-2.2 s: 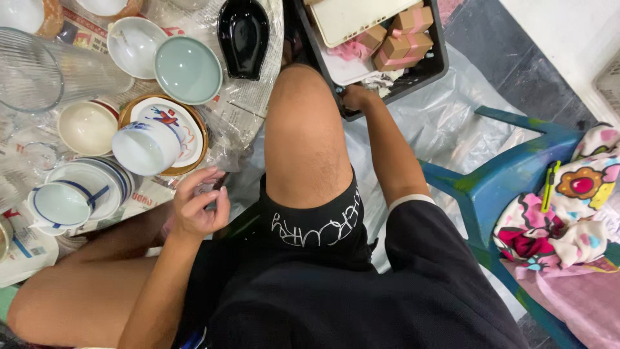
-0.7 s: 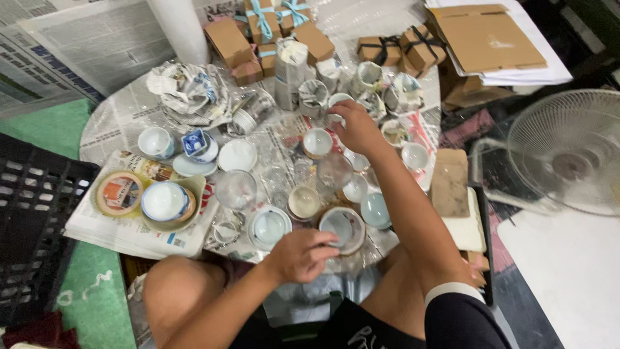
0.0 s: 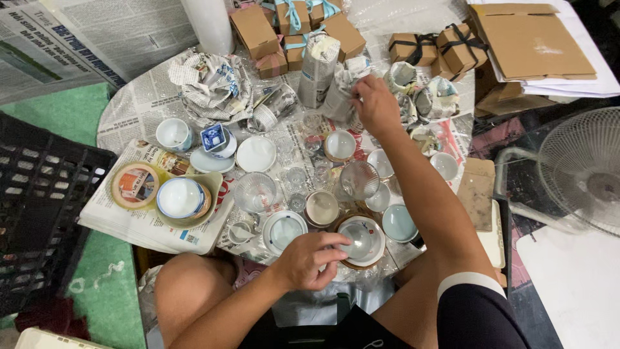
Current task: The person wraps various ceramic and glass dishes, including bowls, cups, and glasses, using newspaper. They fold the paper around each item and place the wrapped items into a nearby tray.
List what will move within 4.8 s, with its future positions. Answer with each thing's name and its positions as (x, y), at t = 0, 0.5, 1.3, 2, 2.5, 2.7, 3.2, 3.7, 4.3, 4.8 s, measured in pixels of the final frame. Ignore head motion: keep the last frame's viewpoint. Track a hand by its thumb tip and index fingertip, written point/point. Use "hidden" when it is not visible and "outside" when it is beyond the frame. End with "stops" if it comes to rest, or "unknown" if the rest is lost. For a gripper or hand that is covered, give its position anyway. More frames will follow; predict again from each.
newspaper sheet with green photo: (342, 97) (320, 195) (313, 244) (316, 244) (315, 241) (314, 224) (308, 222) (326, 219) (344, 246) (348, 231)
left hand: (334, 258)/(340, 254) (282, 242)/(270, 174) (305, 228)/(304, 218) (311, 217)/(310, 220) (298, 207)/(305, 214) (276, 190)/(288, 205) (248, 186)/(275, 186) (278, 193)/(305, 197) (312, 206)/(328, 225) (307, 205)/(329, 224)
right hand: (353, 102)/(354, 95) (346, 215)/(347, 213) (319, 277)/(335, 253) (323, 273)/(321, 249) (325, 286)/(338, 254) (341, 251)/(355, 235) (373, 229)/(383, 225) (349, 239)/(360, 225) (356, 267)/(358, 241) (360, 246)/(363, 235)

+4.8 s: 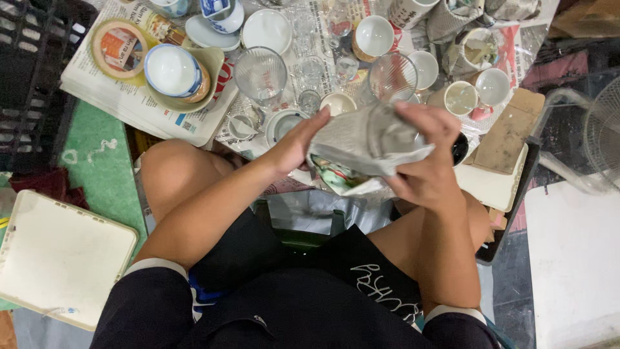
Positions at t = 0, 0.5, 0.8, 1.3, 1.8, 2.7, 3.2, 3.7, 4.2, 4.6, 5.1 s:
brown ceramic cup: hidden hidden hidden (464, 31) outside outside stops
newspaper sheet with green photo: (366, 147) (385, 143) (384, 136) (360, 229) (374, 168) (368, 126) (358, 176) (371, 158) (371, 165) (364, 180) (347, 177)
left hand: (323, 112)/(344, 138) (340, 171)/(343, 112) (336, 140)/(334, 111) (335, 174)/(348, 161) (324, 134)/(342, 125) (313, 107)/(316, 84) (330, 125)/(346, 111) (322, 136)/(338, 86) (337, 167)/(346, 110) (332, 136)/(331, 127) (314, 105)/(313, 103)
right hand: (376, 166)/(383, 154) (404, 156)/(421, 136) (437, 148)/(443, 134) (490, 45)/(486, 37) outside outside (385, 165)/(396, 106) (398, 144)/(406, 132) (425, 134)/(443, 125) (428, 130)/(435, 128) (375, 175)/(410, 115)

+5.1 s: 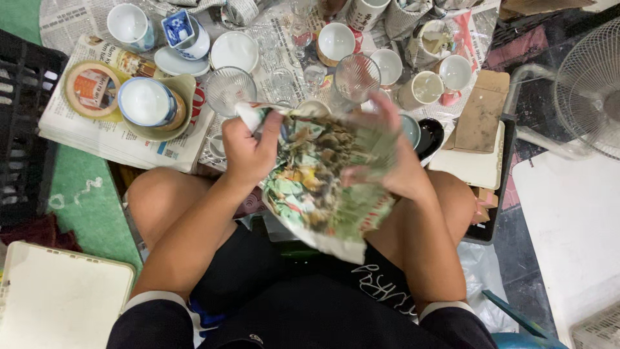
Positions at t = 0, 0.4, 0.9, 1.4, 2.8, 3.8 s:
newspaper sheet with green photo: (325, 176) (307, 153) (333, 168) (334, 167) (339, 191) (339, 121)
left hand: (280, 113)/(280, 110) (239, 92)/(232, 76) (291, 139)/(289, 111) (266, 129)/(281, 135) (327, 165)/(318, 159) (307, 132)/(308, 122)
right hand: (350, 170)/(374, 107) (369, 156)/(364, 149) (398, 136)/(391, 119) (384, 137)/(382, 129) (360, 157)/(357, 150) (349, 142)/(351, 129)

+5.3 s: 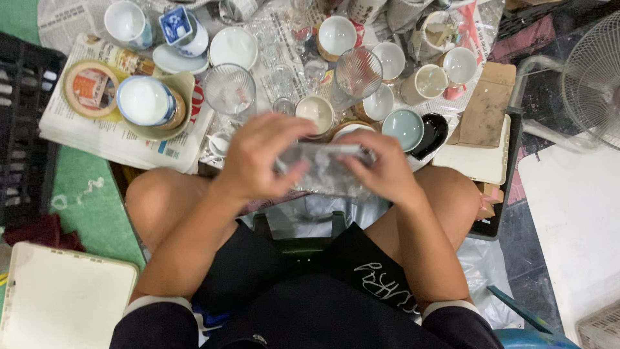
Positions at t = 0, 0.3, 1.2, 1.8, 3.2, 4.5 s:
newspaper sheet with green photo: (325, 167) (320, 172) (322, 128) (326, 145) (330, 140) (342, 169)
left hand: (301, 158)/(304, 138) (318, 156)/(310, 145) (305, 129)/(302, 118) (287, 141)/(310, 145) (311, 146)/(321, 134) (327, 161)/(335, 150)
right hand: (343, 156)/(342, 142) (340, 151)/(339, 143) (336, 147)/(337, 119) (378, 124)/(356, 114) (341, 144)/(344, 132) (352, 160)/(353, 148)

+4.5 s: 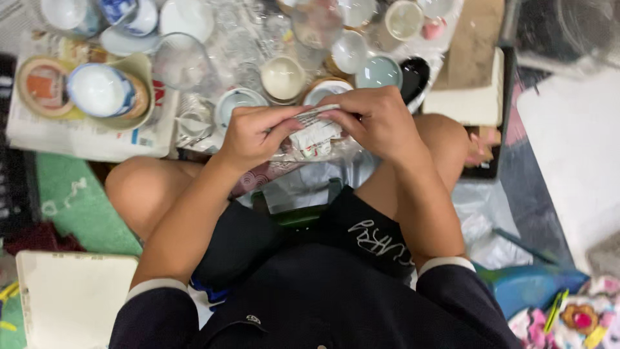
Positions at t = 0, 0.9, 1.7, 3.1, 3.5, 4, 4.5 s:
newspaper sheet with green photo: (314, 128) (438, 170) hidden hidden hidden hidden hidden
newspaper-wrapped blue cup: outside outside outside outside (248, 60) (277, 100) (282, 104)
left hand: (298, 123)/(304, 109) (304, 158)/(317, 138) (331, 159)/(352, 146) (300, 115)/(307, 91) (273, 95)/(200, 23) (266, 116)/(277, 64) (283, 120)/(283, 72)
right hand: (322, 116)/(321, 104) (413, 168)/(415, 168) (464, 126)/(460, 119) outside (282, 94)/(268, 85) (301, 116)/(301, 94) (291, 112)/(283, 81)

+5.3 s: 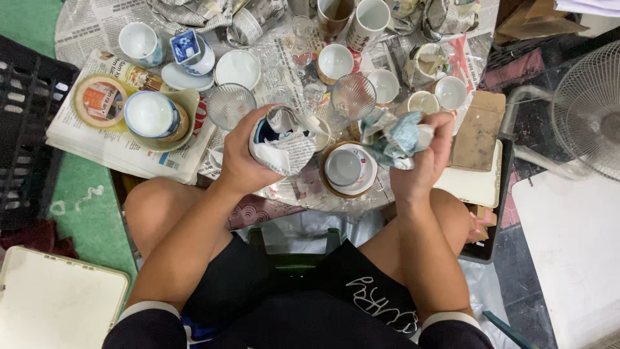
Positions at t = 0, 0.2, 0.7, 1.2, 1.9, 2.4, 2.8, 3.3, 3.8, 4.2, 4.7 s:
newspaper-wrapped blue cup: (283, 142) (295, 157) (328, 204) (337, 247) (332, 239) (345, 217) (319, 199) (292, 152) (319, 159) (313, 152) (313, 148)
crumpled bluish newspaper wad: (396, 138) (368, 163) (467, 180) (441, 246) hidden hidden hidden hidden hidden hidden hidden
left hand: (299, 158)/(275, 105) (304, 180)/(291, 124) (321, 228)/(331, 174) (330, 265)/(342, 219) (330, 255)/(337, 211) (338, 235)/(335, 182) (320, 211)/(325, 163) (271, 144)/(305, 137) (292, 139)/(329, 154) (297, 153)/(309, 132) (282, 145)/(322, 148)
right hand: (419, 140)/(423, 134) (384, 136)/(380, 127) (496, 204)/(485, 164) (451, 240)/(462, 245) (396, 233)/(398, 231) (463, 217)/(461, 204) (335, 182)/(331, 162) (371, 179)/(350, 161) (335, 164)/(358, 138) (326, 164)/(345, 151) (348, 153)/(348, 153)

